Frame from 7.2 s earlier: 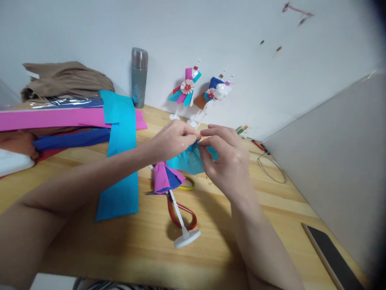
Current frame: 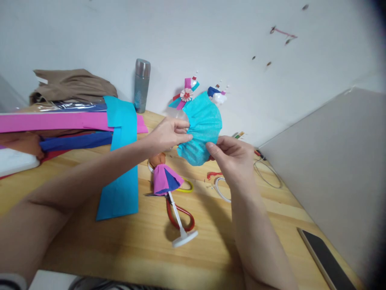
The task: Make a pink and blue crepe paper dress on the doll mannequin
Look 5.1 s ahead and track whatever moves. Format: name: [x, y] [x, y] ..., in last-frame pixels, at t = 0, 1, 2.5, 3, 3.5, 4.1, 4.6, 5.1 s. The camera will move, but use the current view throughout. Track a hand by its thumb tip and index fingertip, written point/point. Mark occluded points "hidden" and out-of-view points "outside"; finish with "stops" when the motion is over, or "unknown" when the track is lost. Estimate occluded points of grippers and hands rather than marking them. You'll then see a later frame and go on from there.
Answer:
pleated turquoise crepe paper piece: [201, 129] [201, 123] [200, 118] [204, 119] [200, 113] [202, 117] [244, 131] [236, 151]
left hand: [196, 141]/[181, 137] [193, 133]/[179, 128] [194, 135]/[183, 125] [195, 137]/[182, 126] [191, 132]/[178, 121] [193, 132]/[180, 123] [205, 156]/[205, 164] [204, 150]/[225, 152]
right hand: [202, 142]/[207, 148] [225, 136]/[222, 137] [211, 138]/[211, 133] [208, 140]/[212, 146] [216, 137]/[213, 133] [218, 134]/[215, 143] unknown

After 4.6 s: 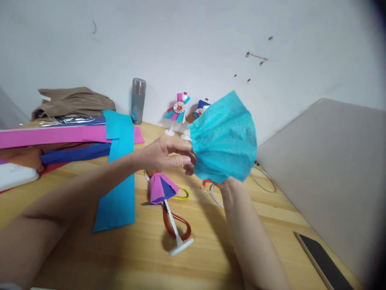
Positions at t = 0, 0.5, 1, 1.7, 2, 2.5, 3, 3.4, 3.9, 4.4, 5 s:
pleated turquoise crepe paper piece: [223, 141] [222, 158] [218, 157] [216, 160] [217, 163] [224, 185] [209, 117] [206, 118] [217, 174] [212, 160] [208, 169]
left hand: [194, 164]/[194, 171] [193, 159]/[211, 159] [190, 165]/[206, 166] [186, 162]/[208, 166] [186, 164]/[205, 172] [195, 183]/[211, 189] [194, 149]/[200, 142] [193, 149]/[195, 146] [187, 160]/[209, 161] [184, 154]/[202, 157] [185, 156]/[201, 161]

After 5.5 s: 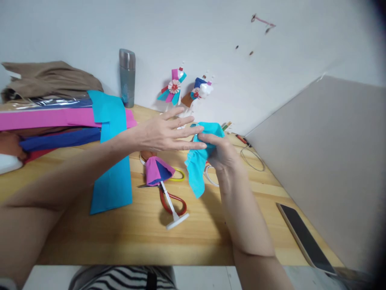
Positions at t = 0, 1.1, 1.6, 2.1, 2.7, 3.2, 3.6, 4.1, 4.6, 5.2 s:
pleated turquoise crepe paper piece: [201, 152] [196, 160] [197, 154] [192, 145] [193, 137] [194, 134] [193, 136] [199, 135] [194, 137] [195, 138]
left hand: [176, 141]/[200, 145] [184, 145]/[197, 144] [174, 140]/[196, 140] [172, 137]/[187, 133] [174, 133]/[187, 125] [169, 134]/[184, 128] [170, 135]/[181, 129] [172, 111]/[174, 131] unknown
right hand: [197, 134]/[198, 131] [187, 139]/[190, 140] unknown

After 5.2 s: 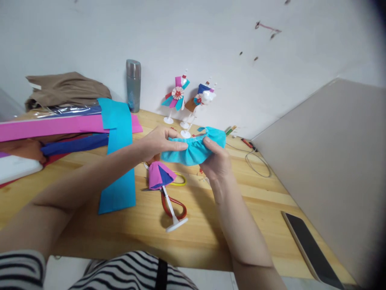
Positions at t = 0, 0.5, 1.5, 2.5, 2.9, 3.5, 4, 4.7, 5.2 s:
pleated turquoise crepe paper piece: [194, 148] [188, 152] [182, 149] [179, 143] [178, 139] [177, 138] [178, 137] [179, 134] [178, 132]
right hand: [202, 137]/[202, 136] [189, 144]/[193, 138] [187, 144]/[186, 141] [186, 148]/[186, 147] [185, 150]/[186, 147] [179, 155]/[180, 151] [178, 149]/[182, 150] [178, 148]/[181, 150] [184, 146]/[187, 147]

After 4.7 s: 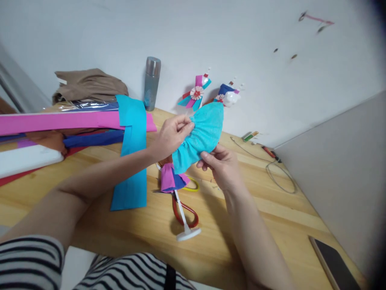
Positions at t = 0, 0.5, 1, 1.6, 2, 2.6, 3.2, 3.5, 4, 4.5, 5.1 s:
pleated turquoise crepe paper piece: [200, 137] [199, 134] [202, 132] [203, 134] [200, 133] [211, 139] [213, 144] [214, 147] [212, 138] [203, 133] [202, 134]
left hand: [194, 124]/[190, 131] [194, 122]/[190, 127] [195, 122]/[190, 126] [196, 124]/[192, 128] [197, 122]/[190, 126] [206, 135]/[195, 139] [204, 141]/[197, 145] [209, 139]/[197, 141] [208, 123]/[188, 132] [200, 119]/[184, 128] [192, 120]/[184, 128]
right hand: [198, 152]/[200, 155] [205, 151]/[207, 152] [210, 152]/[210, 152] [216, 147]/[216, 153] [205, 149]/[208, 153] [229, 141]/[229, 153] [248, 137]/[240, 153] [239, 138]/[237, 144] [201, 149]/[197, 150] [210, 143]/[208, 155] [208, 145]/[209, 151]

